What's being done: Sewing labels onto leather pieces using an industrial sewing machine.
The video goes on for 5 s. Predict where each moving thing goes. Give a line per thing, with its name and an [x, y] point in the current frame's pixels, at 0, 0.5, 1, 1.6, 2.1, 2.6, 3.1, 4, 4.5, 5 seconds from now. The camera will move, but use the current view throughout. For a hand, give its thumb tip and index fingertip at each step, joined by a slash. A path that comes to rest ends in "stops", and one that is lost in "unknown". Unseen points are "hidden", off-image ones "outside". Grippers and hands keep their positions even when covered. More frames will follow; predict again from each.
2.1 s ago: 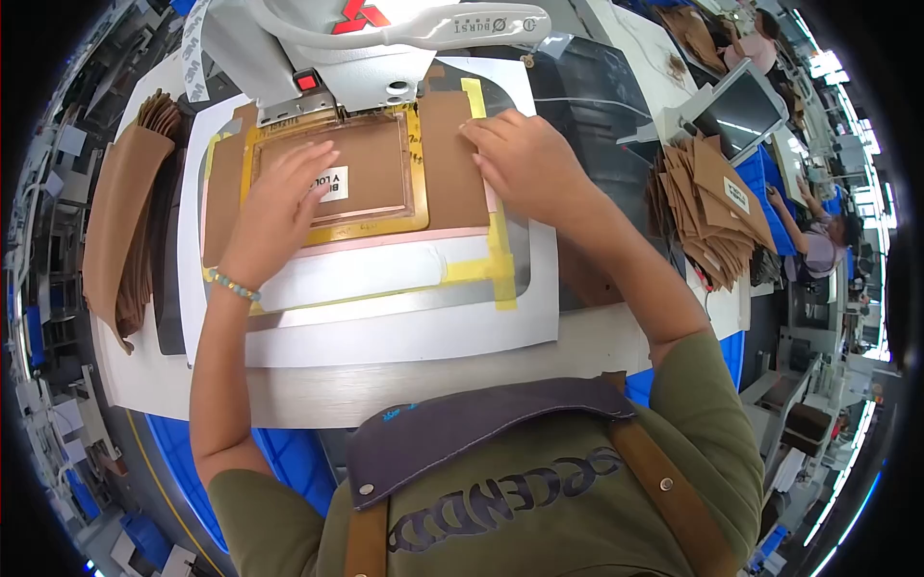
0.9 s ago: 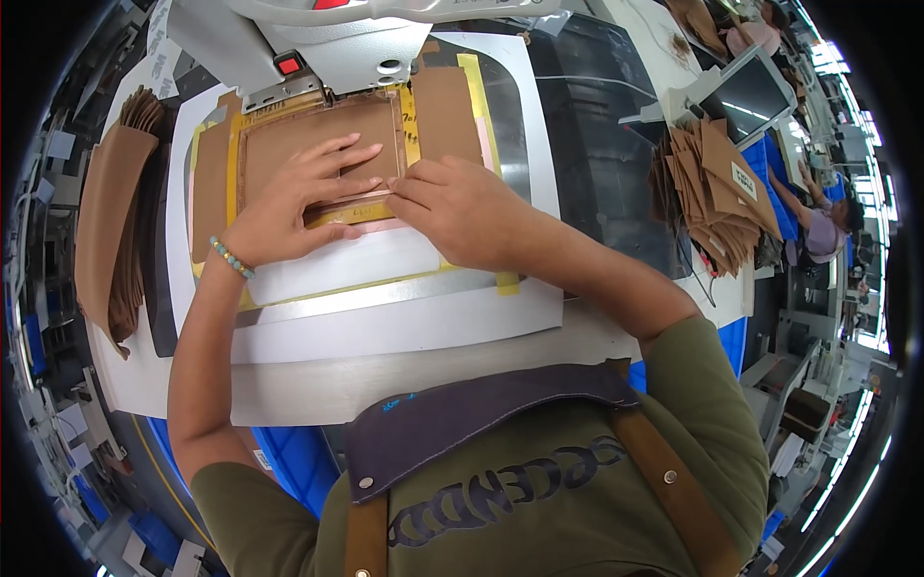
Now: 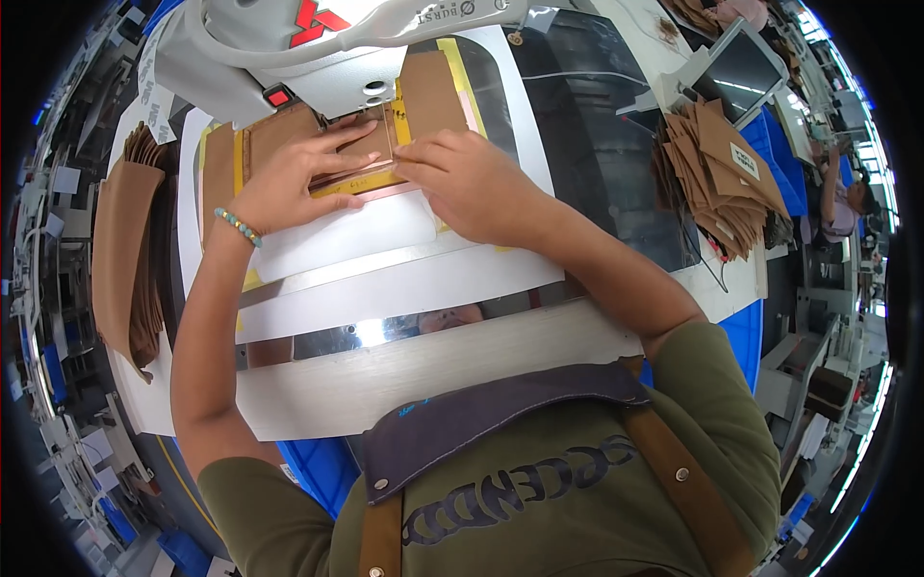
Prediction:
brown leather panel with labelled pocket: [329, 144] [332, 124] [339, 126] [340, 132] [340, 132] [460, 91] [270, 191] [272, 465] [281, 434] [268, 463]
left hand: [354, 208]/[378, 162] [357, 169]/[364, 128] [263, 154]/[267, 135] [221, 179]/[217, 157] [277, 133]/[275, 120] [319, 136]/[307, 125] [195, 275]/[193, 242] [292, 503]/[266, 499] [308, 439]/[295, 449] [150, 432]/[140, 429]
right hand: [429, 194]/[403, 179] [444, 166]/[420, 147] [442, 170]/[427, 157] [434, 209]/[413, 194] [442, 208]/[431, 169] [456, 200]/[449, 161] [469, 191]/[462, 156] [472, 178]/[456, 153] [476, 182]/[461, 154] [520, 119]/[506, 102]

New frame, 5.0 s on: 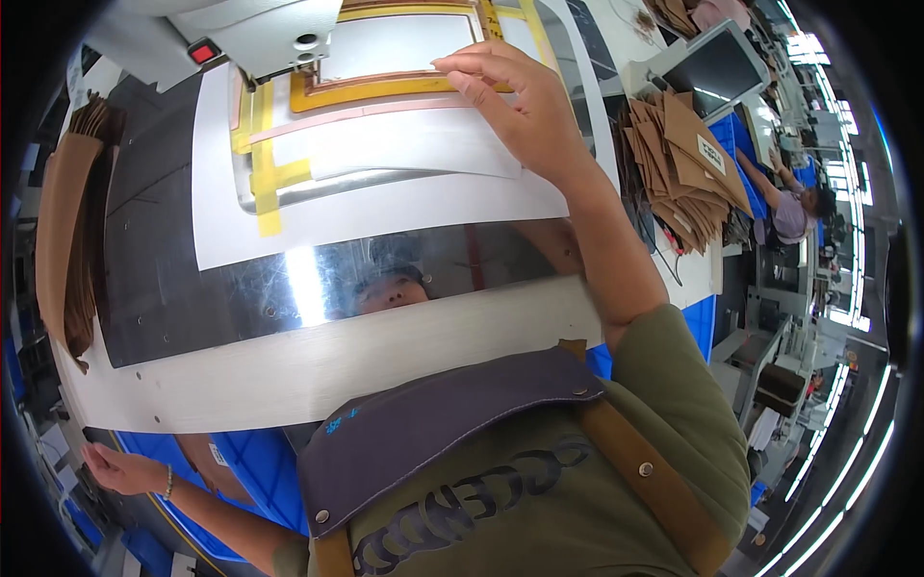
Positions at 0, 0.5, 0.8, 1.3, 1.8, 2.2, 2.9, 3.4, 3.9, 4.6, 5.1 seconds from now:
white backing strip: [397, 153] [397, 153] [397, 153] [383, 159] [365, 150] [493, 62] [326, 79] [387, 68] stops
left hand: [94, 441]/[86, 439] [348, 193]/[341, 136] [341, 186]/[322, 149] [333, 181]/[321, 150] [323, 177]/[319, 139] [262, 152]/[259, 128] [310, 167]/[290, 114] [298, 159]/[284, 114] [300, 160]/[288, 110] [300, 155]/[286, 112] [311, 156]/[294, 113]
right hand: [452, 86]/[440, 68] [443, 179]/[434, 126] [445, 154]/[438, 121] [359, 164]/[366, 143] [363, 148]/[359, 134] [420, 18]/[414, 14] [336, 82]/[332, 78] [462, 60]/[462, 62] [468, 71]/[463, 73] [470, 58]/[467, 65] [385, 53]/[353, 63]

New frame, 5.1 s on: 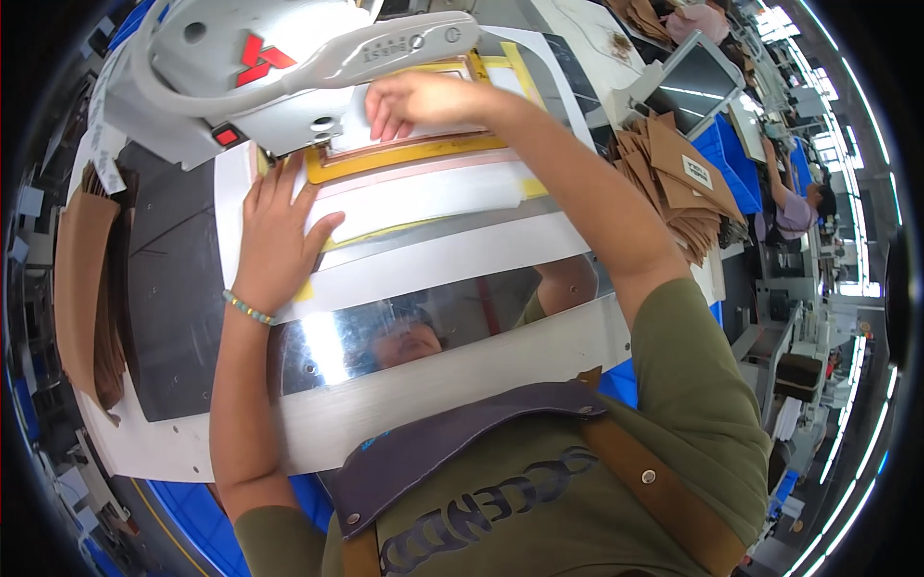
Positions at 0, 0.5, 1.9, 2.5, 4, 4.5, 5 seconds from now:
large brown leather panel: hidden hidden [182, 250] [194, 241] [409, 115] [395, 117] [393, 114]
left hand: [337, 214]/[316, 173] [203, 229]/[187, 189] [244, 283]/[250, 257] [151, 369]/[147, 357] [276, 238]/[277, 192] [294, 241]/[284, 191] [286, 243]/[275, 197]
right hand: [396, 113]/[368, 123] [441, 113]/[411, 106] [330, 250]/[302, 234] [311, 230]/[303, 226] [535, 182]/[533, 144] stops

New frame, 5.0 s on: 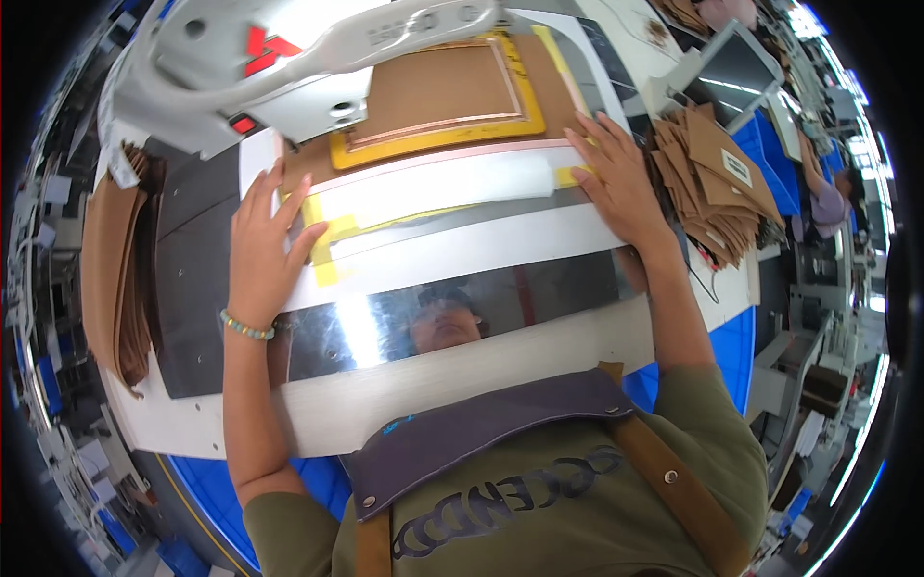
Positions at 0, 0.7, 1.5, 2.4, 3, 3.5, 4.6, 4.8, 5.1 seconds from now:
large brown leather panel: [426, 98] [445, 163] stops
small leather pocket with white label: [728, 164] [711, 150] [413, 96] [410, 95] [429, 96] [429, 87] [425, 140] [435, 151] [428, 165]
left hand: [317, 226]/[306, 181] [299, 219]/[297, 173] [319, 165]/[320, 136] [240, 143]/[242, 124] [332, 114]/[345, 88] [323, 103]/[344, 80] [281, 148]/[282, 129] [274, 185]/[280, 166] [208, 428]/[225, 360]
right hand: [575, 171]/[572, 134] [723, 157]/[728, 159] [417, 83]/[410, 81] [372, 140]/[337, 151] [391, 138]/[356, 147] [392, 135]/[363, 140] [384, 141]/[360, 137] [393, 152]/[369, 148] [397, 171]/[373, 163]

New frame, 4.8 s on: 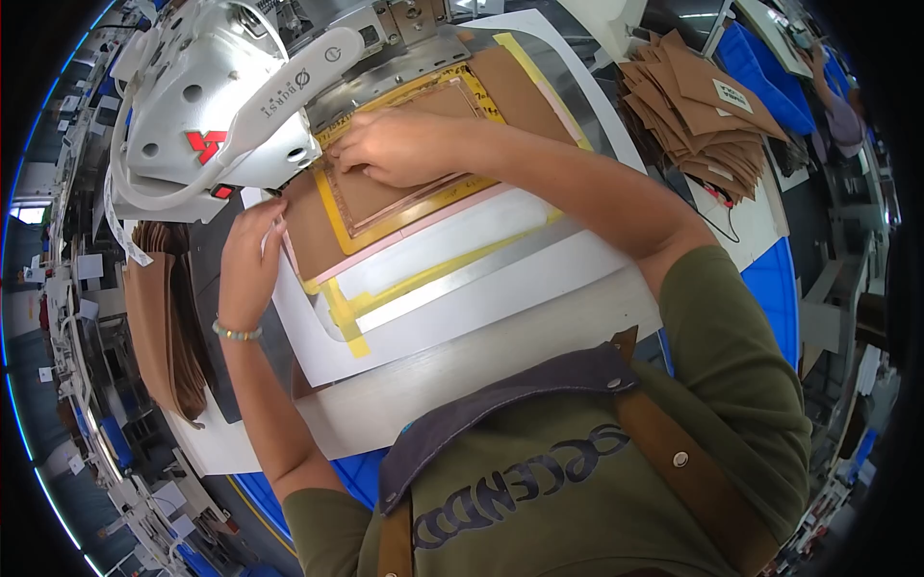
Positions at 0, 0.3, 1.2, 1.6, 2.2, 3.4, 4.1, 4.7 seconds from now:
large brown leather panel: [419, 162] [419, 162] [419, 162] [419, 162] [419, 162] [336, 217] [306, 228] [306, 236]
small leather pocket with white label: [407, 156] [400, 172] [410, 170] [414, 168] [403, 172] [327, 220] [299, 230] [297, 235]
left hand: [272, 226]/[274, 209] [215, 421]/[215, 373] [376, 252]/[381, 208] [394, 223]/[393, 173] [400, 217]/[391, 169] [378, 211]/[367, 174] [326, 234]/[321, 200] [341, 267]/[348, 231]
right hand: [367, 169]/[346, 171] [372, 186]/[351, 184] [493, 137]/[462, 120] [487, 143]/[458, 124] [484, 140]/[457, 127] [411, 168]/[379, 162] [480, 167]/[454, 158] [377, 219]/[346, 214]

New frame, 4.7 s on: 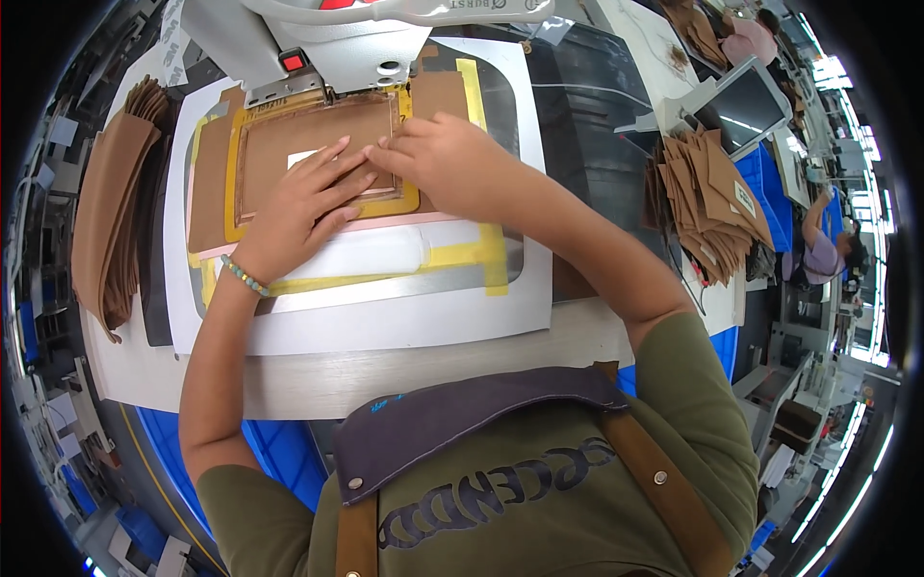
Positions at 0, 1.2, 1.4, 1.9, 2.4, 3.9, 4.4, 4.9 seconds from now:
large brown leather panel: [332, 159] [328, 146] [333, 129] [334, 105] [341, 101] [461, 81] [357, 110] [216, 216]
small leather pocket with white label: [318, 156] [319, 142] [319, 127] [321, 106] [329, 103] [451, 81] [344, 115] [200, 235]
left hand: [347, 209]/[371, 174] [348, 211]/[376, 168] [352, 193]/[375, 154] [351, 151]/[366, 119] [295, 119]/[307, 104] [332, 108]/[315, 113] [241, 187]/[250, 152] [149, 311]/[128, 290]
right hand: [408, 175]/[379, 156] [465, 137]/[439, 126] [468, 130]/[446, 121] [470, 127]/[446, 118] [461, 132]/[440, 125] [462, 180]/[448, 161] [471, 173]/[454, 157] [461, 171]/[453, 144]

